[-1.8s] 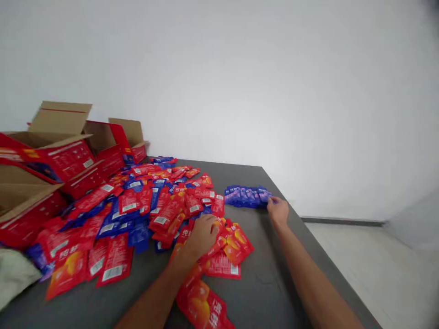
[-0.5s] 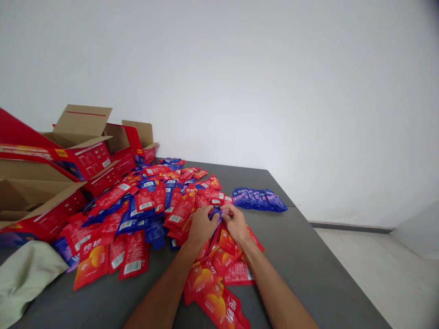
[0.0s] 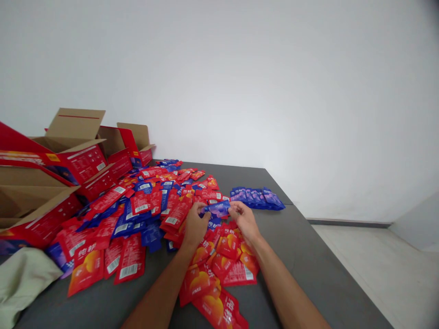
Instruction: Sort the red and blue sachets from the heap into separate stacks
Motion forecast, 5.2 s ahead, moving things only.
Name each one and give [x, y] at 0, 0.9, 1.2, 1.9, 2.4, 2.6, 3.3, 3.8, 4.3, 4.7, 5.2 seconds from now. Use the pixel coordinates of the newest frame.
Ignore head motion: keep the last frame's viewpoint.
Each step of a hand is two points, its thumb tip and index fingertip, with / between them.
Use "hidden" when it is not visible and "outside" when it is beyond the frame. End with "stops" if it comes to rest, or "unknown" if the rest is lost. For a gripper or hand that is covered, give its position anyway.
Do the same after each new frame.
blue sachet: [218, 209] [218, 208] [219, 207] [222, 212] [227, 218] [227, 219] [230, 228] [217, 207] [233, 202] [261, 194] [269, 197]
left hand: [209, 212]/[207, 207] [223, 214]/[222, 219] [226, 220]/[223, 216] [228, 227]/[225, 218] [233, 232]/[228, 225] [224, 217]/[219, 226] [226, 219]/[222, 229] [217, 210]/[215, 215] [218, 215]/[218, 207] [219, 219]/[218, 210] [220, 221]/[220, 211]
right hand: [229, 207]/[229, 206] [231, 215]/[230, 213] [227, 220]/[226, 223] [229, 216]/[229, 223] [234, 212]/[233, 218] [234, 212]/[234, 219] [239, 209]/[240, 221] [227, 217]/[225, 225] [241, 210]/[239, 218] [267, 200]/[266, 203] [270, 198]/[272, 201]

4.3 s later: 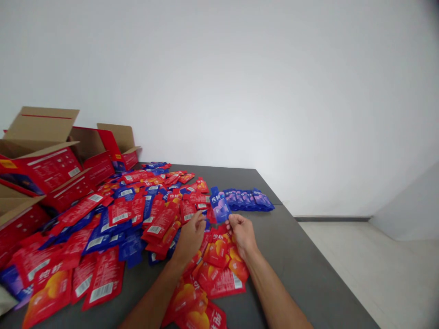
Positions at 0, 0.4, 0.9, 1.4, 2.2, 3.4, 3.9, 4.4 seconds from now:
blue sachet: [220, 207] [250, 196] [259, 198] [261, 199] stops
left hand: [205, 220]/[205, 212] [206, 225]/[206, 215] [207, 227]/[208, 216] [200, 228]/[208, 221] [197, 234]/[202, 223] [195, 232]/[195, 230] [195, 228]/[195, 232] [195, 212]/[196, 219]
right hand: [229, 214]/[227, 223] [256, 202]/[255, 206] [259, 200]/[261, 203] [260, 201]/[262, 206] [212, 232]/[211, 235] [207, 235]/[209, 230] [207, 234]/[208, 229] [209, 221]/[209, 232]

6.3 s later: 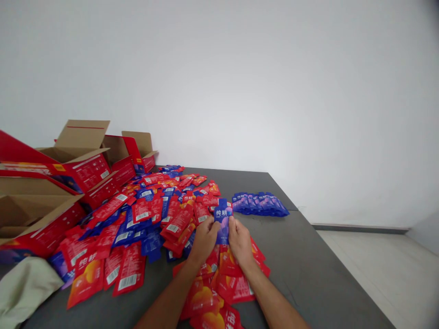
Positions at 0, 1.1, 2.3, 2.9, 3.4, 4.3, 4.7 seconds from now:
blue sachet: [222, 222] [255, 204] [257, 201] stops
blue sachet: hidden hidden [214, 222] [209, 227] [205, 232] [199, 240] [200, 236]
left hand: [218, 221]/[217, 229] [219, 225]/[220, 219] [206, 223]/[210, 225] [202, 221]/[206, 224] [198, 217]/[202, 217] [196, 215]/[199, 214] [194, 214]/[197, 212]
right hand: [231, 218]/[228, 231] [261, 208]/[258, 214] [254, 204]/[253, 213] unknown

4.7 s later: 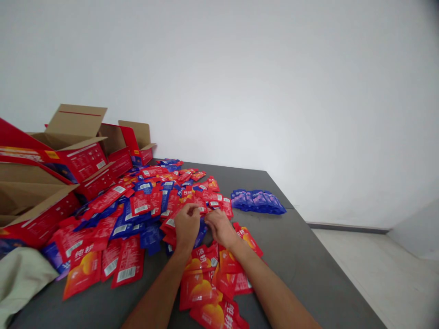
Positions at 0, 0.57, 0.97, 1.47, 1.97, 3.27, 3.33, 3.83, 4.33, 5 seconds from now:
blue sachet: [202, 230] [217, 224] [219, 243] [214, 236] [216, 232] [220, 209] [221, 209] [255, 197] [255, 198] [252, 199]
left hand: [197, 209]/[200, 207] [218, 213]/[217, 217] [219, 214]/[217, 226] [212, 211]/[216, 217] [216, 212]/[214, 220] [221, 219]/[219, 217] [221, 219]/[219, 216] [220, 219]/[217, 212] [219, 219]/[219, 213] [212, 221]/[216, 217]
right hand: [208, 221]/[204, 225] [228, 210]/[225, 215] [224, 216]/[221, 222] [224, 227]/[215, 226] [221, 225]/[223, 234] [227, 219]/[225, 229] [229, 218]/[227, 228] [257, 201]/[257, 207] [257, 201]/[259, 206] [248, 203]/[249, 213]

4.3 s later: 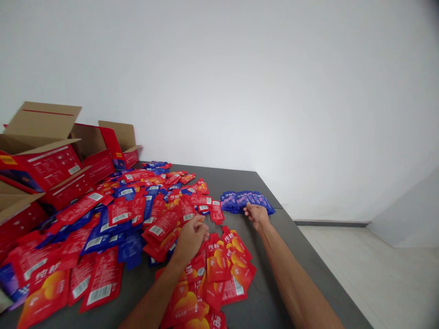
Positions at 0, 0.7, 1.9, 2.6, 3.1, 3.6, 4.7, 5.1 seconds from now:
blue sachet: hidden hidden hidden [192, 230] [200, 217] [210, 244] [209, 232] [201, 226]
left hand: [205, 225]/[206, 218] [199, 226]/[203, 222] [194, 224]/[198, 223] [184, 219]/[187, 216] [196, 213]/[196, 217] [207, 222]/[206, 229] [202, 219]/[203, 229] [193, 215]/[195, 224]
right hand: [246, 203]/[247, 208] [236, 206]/[237, 216] [201, 215]/[200, 214] [203, 222]/[204, 227] [219, 221]/[220, 227] [210, 225]/[211, 235] [216, 222]/[214, 234] [206, 231]/[206, 241]

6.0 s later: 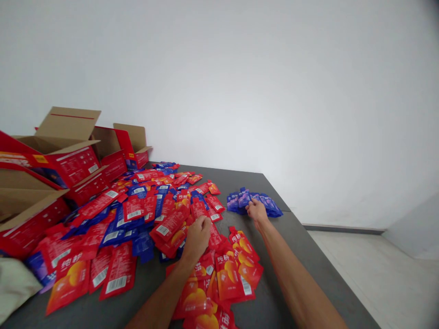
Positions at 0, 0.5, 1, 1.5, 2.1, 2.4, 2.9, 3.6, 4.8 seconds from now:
blue sachet: hidden hidden hidden [202, 199] [207, 201] [212, 206] [212, 209] [220, 222] [229, 225]
left hand: [209, 219]/[210, 229] [210, 219]/[210, 230] [209, 220]/[209, 230] [206, 218]/[208, 228] [204, 218]/[206, 227] [204, 218]/[206, 222] [213, 223]/[213, 217] [222, 236]/[218, 229] [225, 218]/[222, 213]
right hand: [247, 202]/[247, 199] [247, 200]/[247, 199] [241, 200]/[240, 200] [207, 204]/[210, 207] [209, 204]/[207, 213] [214, 211]/[215, 219] [219, 227]/[218, 227] [224, 222]/[224, 228] [235, 226]/[236, 223]

